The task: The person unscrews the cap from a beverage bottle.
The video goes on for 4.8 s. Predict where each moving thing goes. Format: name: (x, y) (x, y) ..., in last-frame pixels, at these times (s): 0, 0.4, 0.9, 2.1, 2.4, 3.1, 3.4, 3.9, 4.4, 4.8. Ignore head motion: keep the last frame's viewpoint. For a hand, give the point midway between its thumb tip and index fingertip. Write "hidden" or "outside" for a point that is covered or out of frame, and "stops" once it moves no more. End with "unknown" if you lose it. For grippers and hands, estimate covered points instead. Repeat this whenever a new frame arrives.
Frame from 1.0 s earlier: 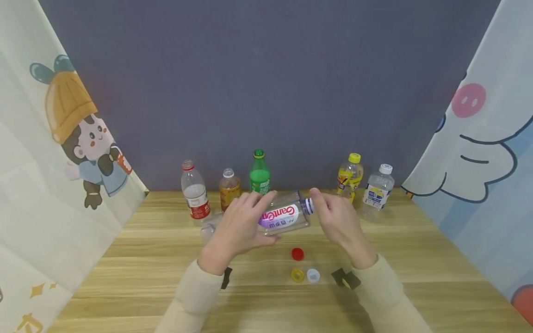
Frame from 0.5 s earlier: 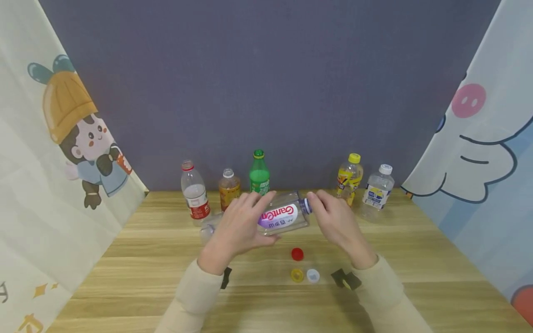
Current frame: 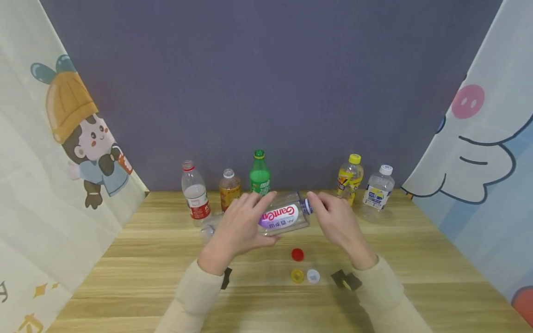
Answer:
right hand: (320, 206) (322, 205) (322, 205) (319, 205) (321, 206) (319, 206) (316, 205) (315, 205) (315, 199) (322, 192)

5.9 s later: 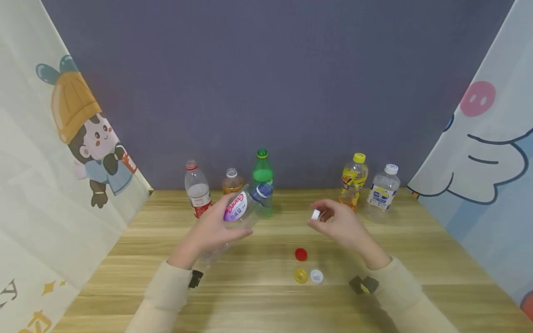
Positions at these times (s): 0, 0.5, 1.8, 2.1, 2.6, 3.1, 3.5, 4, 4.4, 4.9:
clear Ganten water bottle: (233, 217) (211, 221) (177, 216) (176, 214) (177, 214) (178, 212) (175, 213) (176, 212) (177, 212) (176, 208)
white bottle cap: (316, 215) (320, 228) (321, 251) stops
left hand: (247, 213) (220, 210) (180, 203) (177, 203) (177, 203) (177, 203) (176, 202) (175, 202) (174, 201) (168, 200)
right hand: (313, 218) (319, 231) (323, 256) (324, 258) (323, 254) (340, 204) (361, 169) (362, 166) (358, 169) (355, 174)

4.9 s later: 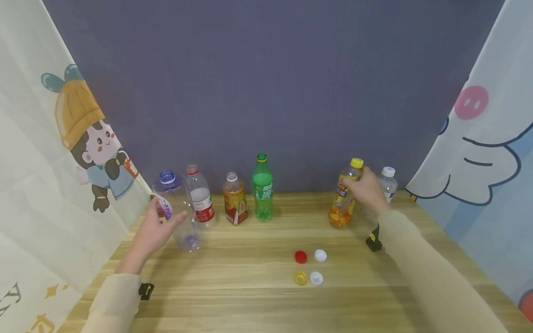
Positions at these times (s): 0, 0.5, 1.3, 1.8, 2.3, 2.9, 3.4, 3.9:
yellow-label iced tea bottle: (346, 194) (337, 199) (309, 211) (298, 213) (293, 210) (287, 212) (284, 214) (279, 213)
yellow bottle cap: (357, 163) (354, 168) (339, 178) (331, 182) (333, 183) (329, 186) (326, 188) (320, 188)
left hand: (169, 203) (159, 218) (209, 203) (250, 211) (280, 214) (287, 217) (281, 223) (275, 222)
right hand: (353, 176) (348, 180) (325, 191) (315, 194) (314, 192) (307, 195) (303, 198) (311, 198)

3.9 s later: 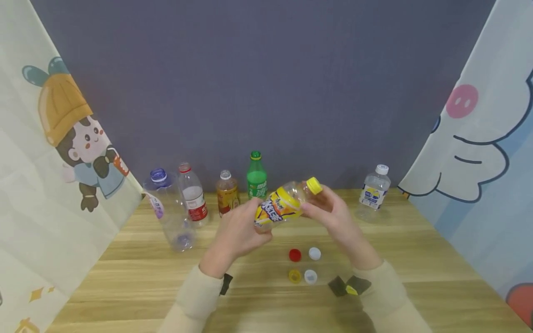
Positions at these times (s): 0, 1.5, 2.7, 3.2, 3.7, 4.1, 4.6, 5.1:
yellow-label iced tea bottle: (273, 211) (277, 224) (276, 223) (274, 227) (273, 223) stops
yellow bottle cap: (314, 186) (324, 213) (322, 211) (318, 216) (318, 214) (315, 214) hidden hidden
left hand: (269, 220) (266, 231) (262, 231) (264, 235) (259, 228) stops
right hand: (306, 196) (336, 212) (332, 207) (332, 214) (326, 208) (329, 214) (323, 210) (325, 209)

